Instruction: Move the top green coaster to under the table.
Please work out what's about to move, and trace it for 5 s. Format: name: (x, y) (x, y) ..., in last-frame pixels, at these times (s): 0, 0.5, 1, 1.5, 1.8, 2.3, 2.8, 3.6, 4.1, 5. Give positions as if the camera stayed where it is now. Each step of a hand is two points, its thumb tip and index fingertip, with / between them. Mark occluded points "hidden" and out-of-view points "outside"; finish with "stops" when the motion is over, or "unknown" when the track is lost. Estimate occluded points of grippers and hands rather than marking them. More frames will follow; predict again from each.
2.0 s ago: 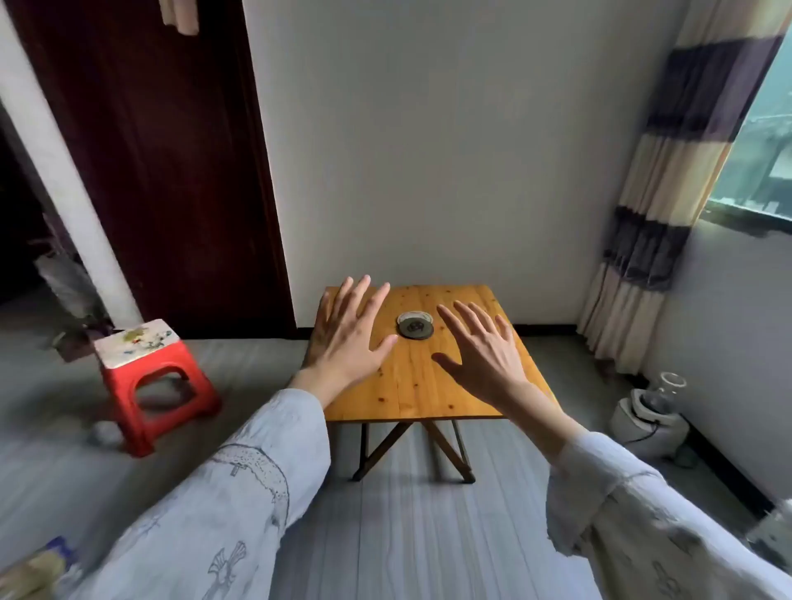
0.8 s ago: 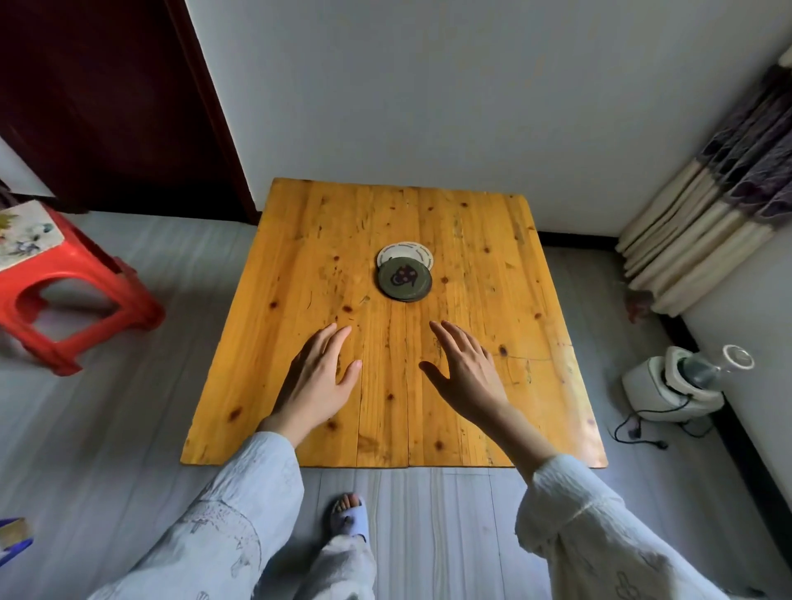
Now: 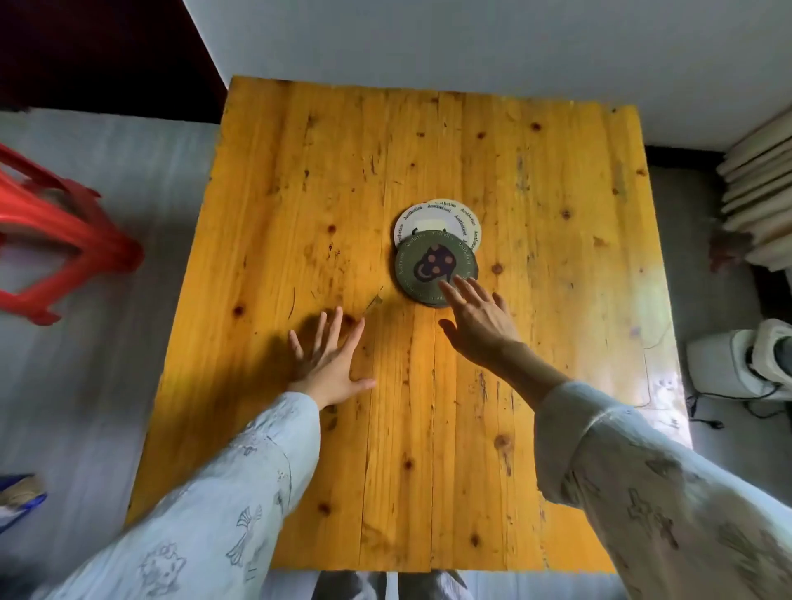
green teapot coaster: (436, 267) (433, 265) (428, 279) (408, 395) (405, 404) (408, 428) (405, 463) (414, 496) (425, 509) (427, 516)
left hand: (375, 382)/(361, 315) (366, 389)/(354, 320) (366, 386)/(355, 319) (366, 385)/(355, 323) (352, 407)/(359, 375) (366, 460)/(367, 409) (362, 484)/(352, 448) (377, 504)/(382, 465) (386, 507)/(398, 469) (393, 520)/(398, 477)
right hand: (440, 320)/(443, 274) (419, 305)/(427, 259) (424, 309)/(425, 282) (407, 446)/(409, 418) (410, 413)/(408, 386) (425, 415)/(427, 381) (442, 432)/(430, 412) (454, 475)/(449, 454) (469, 498)/(466, 484) (473, 512)/(474, 495)

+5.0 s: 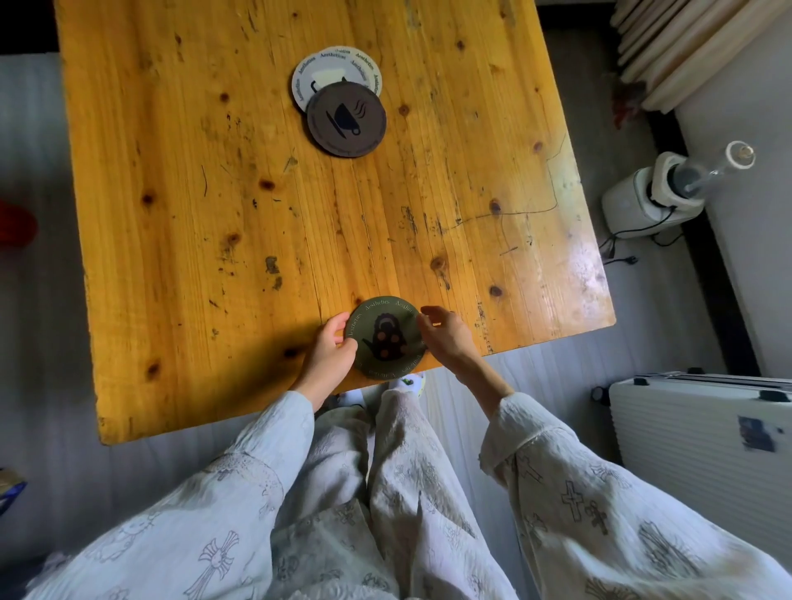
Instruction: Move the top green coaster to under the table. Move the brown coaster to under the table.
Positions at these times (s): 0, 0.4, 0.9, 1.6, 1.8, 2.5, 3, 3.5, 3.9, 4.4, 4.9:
brown coffee cup coaster: (345, 119) (345, 119) (345, 119) (345, 119) (345, 119) (345, 119) (345, 119) (345, 119) (344, 124) (396, 124) (473, 129)
left hand: (352, 338)/(350, 309) (419, 308)/(421, 290) (668, 291)/(654, 275) (728, 148)/(710, 141) (718, 110)/(700, 104) (657, 90)/(627, 94) (556, 146)/(520, 157) (491, 185)/(427, 204) (488, 196)/(427, 211) (489, 198)/(425, 212) (488, 196)/(431, 204)
right hand: (420, 313)/(421, 309) (494, 306)/(486, 299) (781, 298)/(757, 288) outside/(791, 120) outside/(764, 84) (679, 23)/(653, 33) (562, 76)/(539, 88) (426, 106)/(395, 106) (383, 140)/(335, 135) (434, 114)/(414, 137) (511, 102)/(501, 123)

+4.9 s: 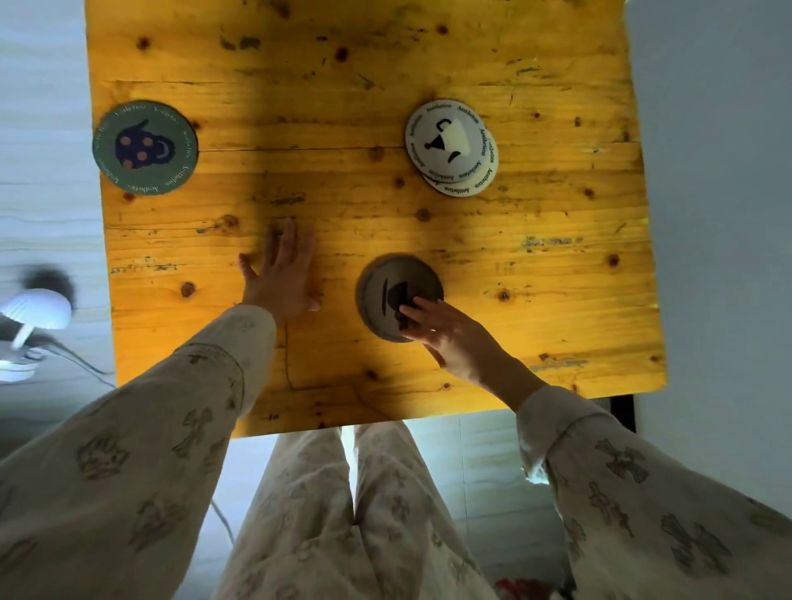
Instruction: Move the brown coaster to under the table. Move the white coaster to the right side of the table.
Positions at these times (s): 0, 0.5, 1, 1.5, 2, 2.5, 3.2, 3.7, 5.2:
brown coffee cup coaster: (400, 297) (401, 306) (390, 326) (403, 348) (406, 369) stops
white coaster with kettle print: (447, 141) (447, 141) (447, 141) (447, 141) (447, 141) (447, 141) (447, 141) (447, 141) (589, 97)
left hand: (317, 305)/(307, 228) (372, 308)/(390, 257) (343, 333)/(354, 287) (363, 367)/(372, 329) (362, 396)/(376, 357) (363, 400)/(383, 361) (373, 384)/(382, 354) (359, 265)/(362, 230) (497, 161)/(507, 88)
right hand: (430, 348)/(404, 331) (447, 309)/(430, 320) (437, 326)/(433, 343) (447, 340)/(439, 352) (451, 362)/(441, 372) (450, 366)/(441, 373) (455, 360)/(452, 376) (466, 273)/(464, 268) (624, 102)/(618, 93)

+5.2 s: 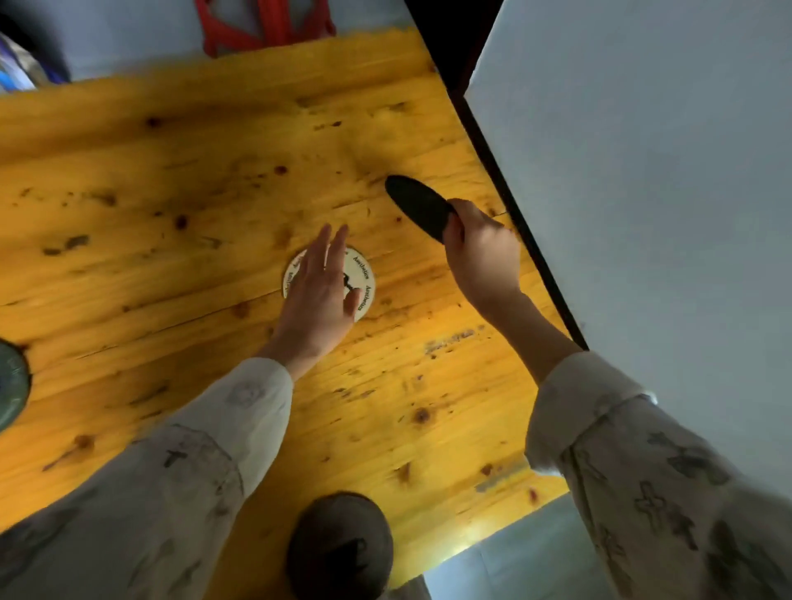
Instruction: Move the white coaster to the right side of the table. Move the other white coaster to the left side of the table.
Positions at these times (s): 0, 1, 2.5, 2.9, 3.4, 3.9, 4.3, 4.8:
white coaster with kettle print: (424, 209) (461, 255) (478, 228) stops
left hand: (360, 289)/(342, 222) (449, 292)/(435, 231) (457, 256)/(460, 210) (437, 349)/(424, 298) (280, 492)/(236, 444) outside outside outside
right hand: (455, 210)/(451, 198) (478, 295)/(494, 255) (506, 265)/(514, 234) (495, 341)/(503, 305) (347, 464)/(345, 412) outside outside outside

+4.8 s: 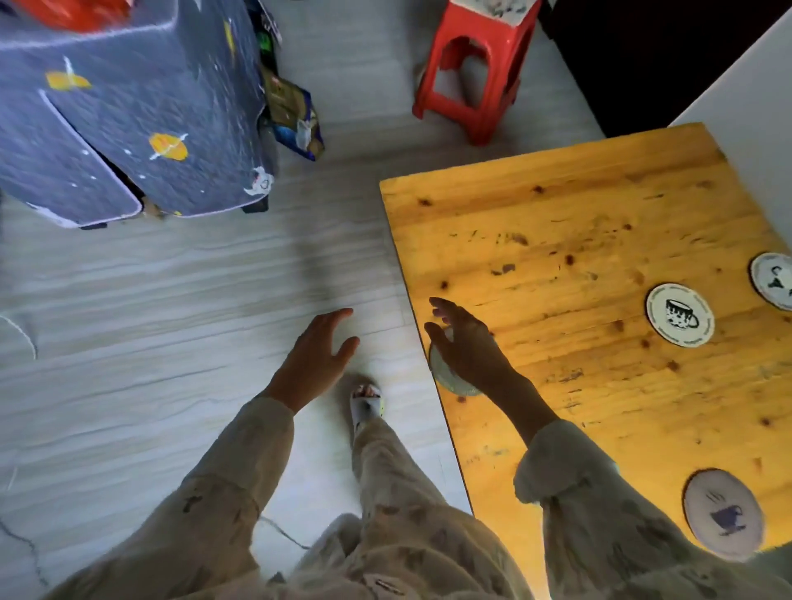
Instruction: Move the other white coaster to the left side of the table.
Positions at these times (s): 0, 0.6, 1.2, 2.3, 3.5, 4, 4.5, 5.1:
white coaster with mug print: (681, 314) (681, 314) (681, 314) (681, 314) (621, 280) (568, 239) (573, 194) (583, 181)
left hand: (355, 334)/(349, 302) (352, 109)/(357, 97) (446, 0)/outside (633, 150)/(652, 163) (596, 198)/(659, 207) (602, 191)/(642, 188) (588, 169)/(612, 181) (606, 151)/(622, 169)
right hand: (429, 323)/(432, 295) (415, 125)/(425, 118) (491, 31)/(507, 36) (647, 197)/(657, 219) (635, 256)/(665, 281) (581, 236)/(601, 255) (565, 184)/(560, 209) (580, 178)/(579, 201)

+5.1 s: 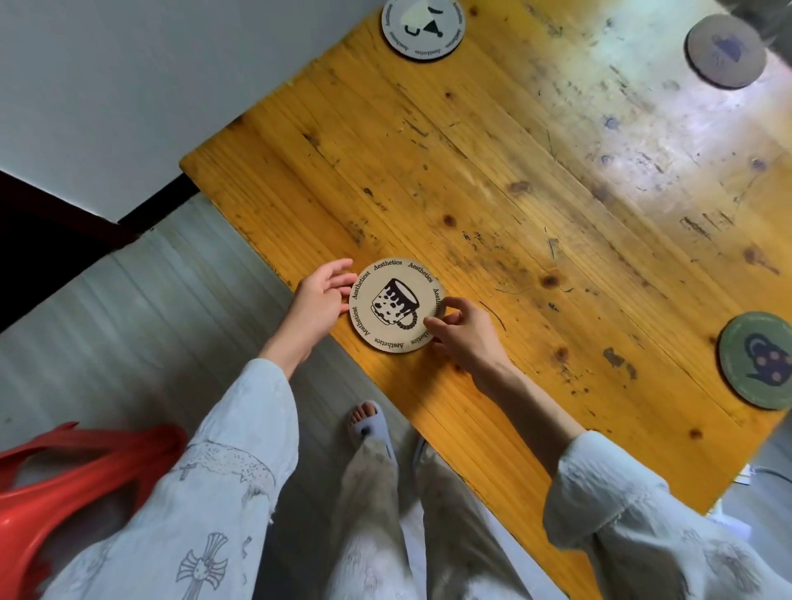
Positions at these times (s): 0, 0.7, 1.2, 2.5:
white coaster with mug print: (396, 306) (378, 310) (377, 310) (364, 296)
left hand: (335, 292)/(348, 256) (312, 298)/(328, 273) (315, 295)/(328, 271) (478, 304)/(474, 218)
right hand: (426, 317)/(441, 299) (414, 309)/(423, 297) (414, 309)/(421, 297) (556, 292)/(597, 252)

